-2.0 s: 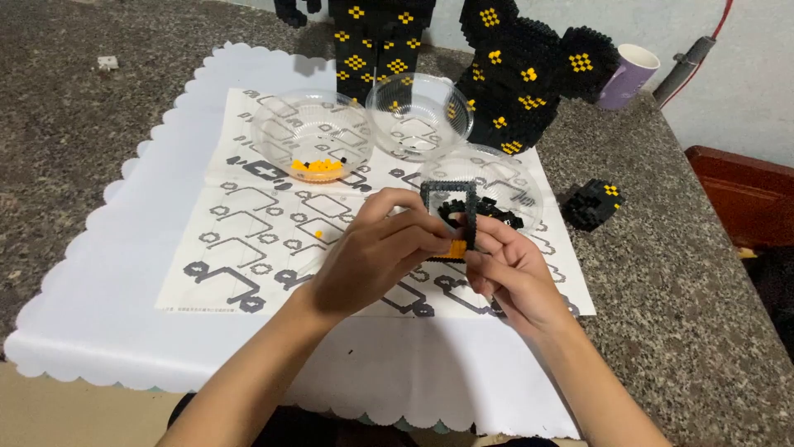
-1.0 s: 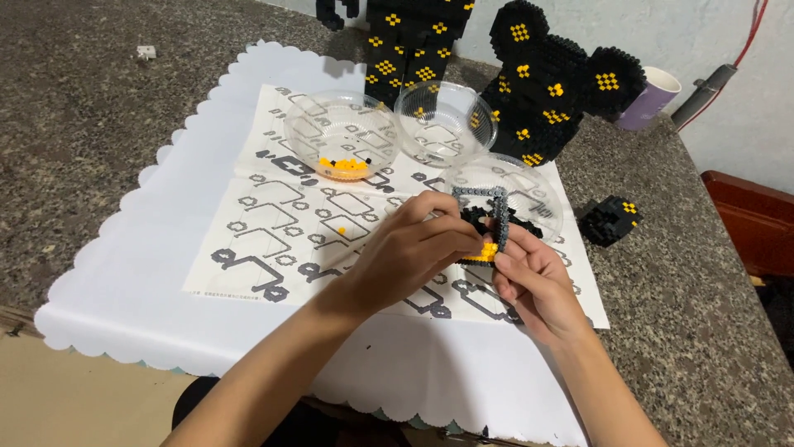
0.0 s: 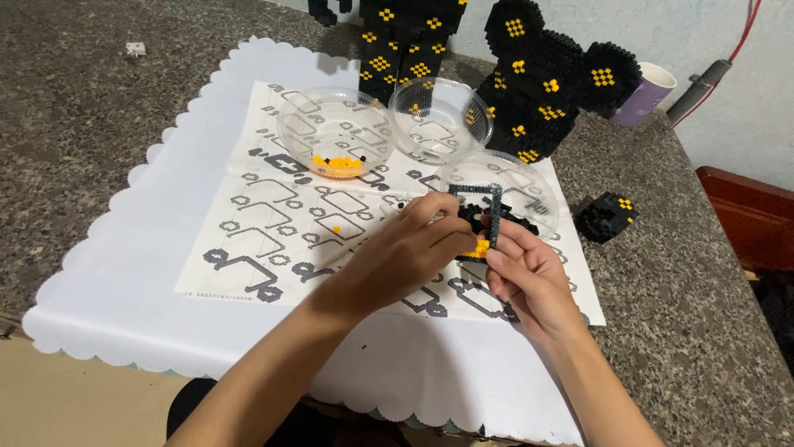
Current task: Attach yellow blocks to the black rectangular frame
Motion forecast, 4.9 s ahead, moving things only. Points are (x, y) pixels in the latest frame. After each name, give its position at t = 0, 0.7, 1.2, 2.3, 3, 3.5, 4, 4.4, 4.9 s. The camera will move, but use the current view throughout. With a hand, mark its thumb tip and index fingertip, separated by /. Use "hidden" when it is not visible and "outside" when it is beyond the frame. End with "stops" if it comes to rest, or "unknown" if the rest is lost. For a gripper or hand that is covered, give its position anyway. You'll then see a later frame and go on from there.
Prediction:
left hand: (467, 239)/(471, 244) (468, 249)/(457, 255) (465, 254)/(457, 252) (482, 244)/(483, 240) (481, 233)/(482, 230) (488, 233)/(488, 226) (485, 232)/(487, 228) (483, 232)/(486, 230) (481, 231)/(486, 223)
right hand: (492, 257)/(485, 221) (485, 260)/(482, 224) (486, 265)/(482, 226) (502, 248)/(496, 221) (505, 241)/(497, 220) (515, 237)/(504, 218) stops

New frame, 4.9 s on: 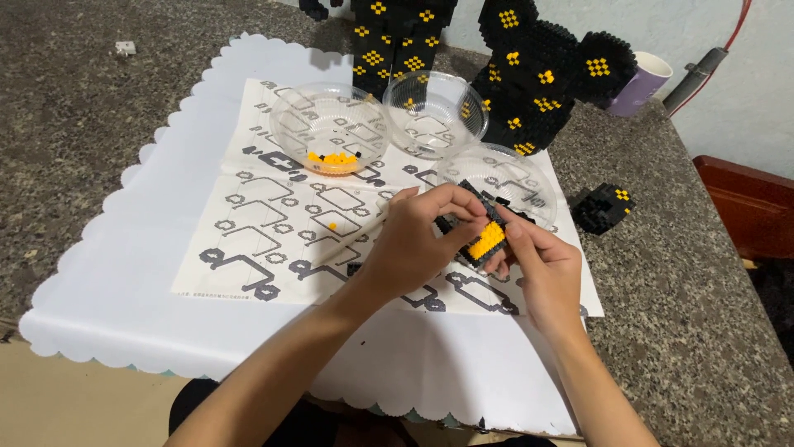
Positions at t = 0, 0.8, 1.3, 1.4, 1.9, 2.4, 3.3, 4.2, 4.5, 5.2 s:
black rectangular block frame with yellow rows: (473, 223) (470, 222) (470, 222) (470, 222) (468, 223) (470, 223) (471, 225) (485, 218) (480, 219) (494, 202)
left hand: (477, 223)/(481, 214) (475, 225)/(478, 218) (474, 225)/(479, 222) (474, 225)/(481, 222) (473, 227)/(474, 217) (474, 225)/(477, 221) (471, 225)/(474, 221) (496, 254)/(494, 208) (487, 242)/(494, 218) (499, 235)/(502, 209)
right hand: (511, 229)/(502, 210) (512, 232)/(506, 211) (507, 232)/(502, 211) (508, 233)/(502, 212) (507, 234)/(502, 213) (508, 233)/(502, 213) (509, 231)/(502, 211) (522, 225)/(515, 211) (510, 240)/(517, 209) (520, 235)/(523, 197)

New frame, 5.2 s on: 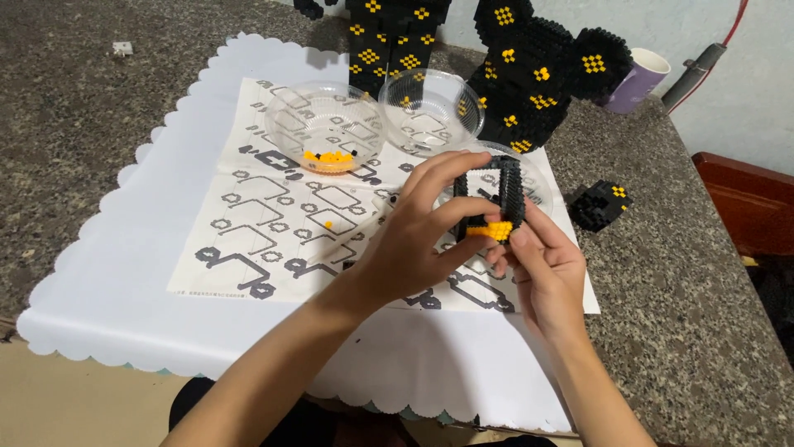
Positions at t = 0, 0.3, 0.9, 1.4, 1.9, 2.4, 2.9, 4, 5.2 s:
black rectangular block frame with yellow rows: (489, 201) (489, 203) (483, 209) (472, 214) (470, 217) (478, 205) (479, 211) (480, 206) (550, 166)
left hand: (492, 234)/(495, 208) (491, 230)/(494, 213) (487, 222)/(490, 218) (488, 220)/(483, 224) (486, 223)/(481, 229) (486, 225)/(489, 227) (486, 221)/(491, 223) (489, 226)/(491, 233) (484, 238)/(494, 241)
right hand: (516, 234)/(519, 196) (516, 233)/(517, 199) (516, 231)/(518, 201) (503, 237)/(503, 212) (497, 242)/(496, 220) (511, 241)/(507, 209) (509, 238)/(508, 207) (510, 242)/(507, 210) (564, 190)/(566, 170)

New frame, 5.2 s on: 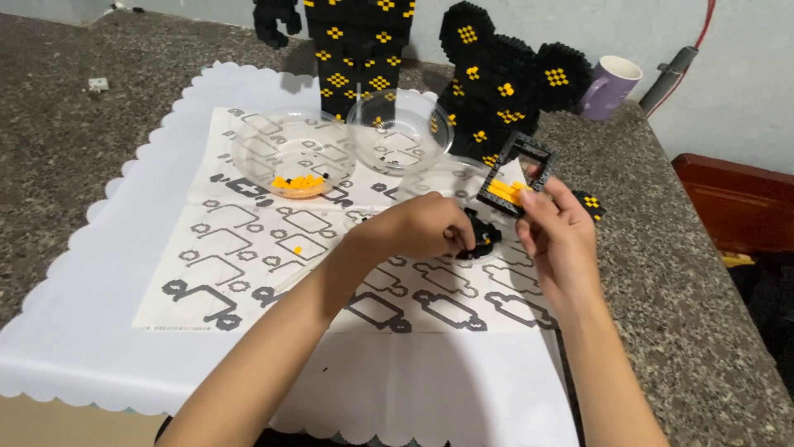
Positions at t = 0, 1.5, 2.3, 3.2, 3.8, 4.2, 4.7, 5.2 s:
black rectangular block frame with yellow rows: (516, 174) (531, 175) (535, 174) (527, 177) (526, 177) (524, 180) (518, 179) (515, 176)
left hand: (458, 247)/(469, 249) (471, 226)/(480, 223) (460, 208)/(471, 206) (458, 216)/(449, 218) (462, 208)/(447, 213) (420, 237)/(433, 228) (424, 234)/(432, 235) (434, 233)/(447, 240)
right hand: (529, 197)/(533, 177) (540, 193)/(542, 176) (545, 189)/(547, 172) (540, 190)/(540, 175) (537, 191)/(536, 177) (536, 193)/(535, 179) (530, 196)/(529, 181) (527, 202)/(528, 172)

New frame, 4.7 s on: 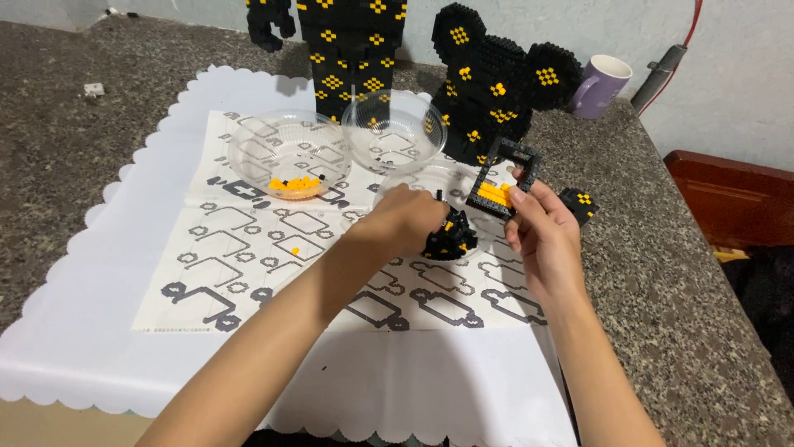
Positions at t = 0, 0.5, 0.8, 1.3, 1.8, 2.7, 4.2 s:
black rectangular block frame with yellow rows: (504, 178) (500, 175) (481, 179) (484, 182) (468, 190) (456, 191) (449, 197)
small yellow block: hidden hidden (424, 211) (413, 203) (420, 205) (438, 210) (441, 217)
left hand: (415, 235)/(423, 235) (424, 233)/(437, 239) (426, 218)/(432, 210) (417, 207)/(425, 193) (405, 177)/(412, 174) (439, 216)/(448, 199) (436, 219)/(435, 227)
right hand: (516, 194)/(515, 179) (512, 200)/(513, 170) (488, 216)/(494, 178) (492, 219)/(498, 186) (478, 222)/(482, 190) (471, 227)/(471, 190) (464, 228)/(464, 192)

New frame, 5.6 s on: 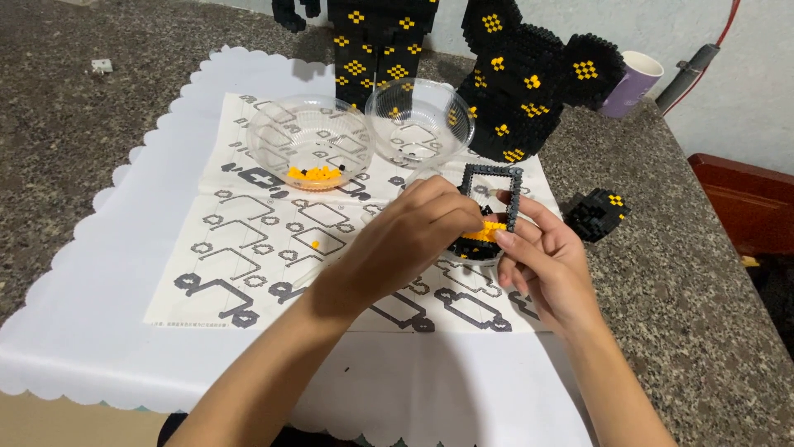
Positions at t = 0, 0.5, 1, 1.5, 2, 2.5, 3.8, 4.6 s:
black rectangular block frame with yellow rows: (489, 206) (487, 208) (483, 211) (477, 216) (467, 219) (462, 221) (470, 217) (470, 218)
left hand: (471, 224)/(477, 230) (469, 223)/(472, 231) (465, 222)/(464, 233) (456, 219)/(454, 235) (468, 242)/(462, 240) (474, 244)/(470, 238) (484, 241)/(476, 245) (480, 235)/(480, 235)
right hand: (502, 238)/(500, 198) (500, 238)/(499, 199) (500, 242)/(499, 206) (494, 247)/(494, 210) (490, 247)/(485, 212) (499, 241)/(493, 209) (506, 238)/(503, 199) (507, 237)/(503, 199)

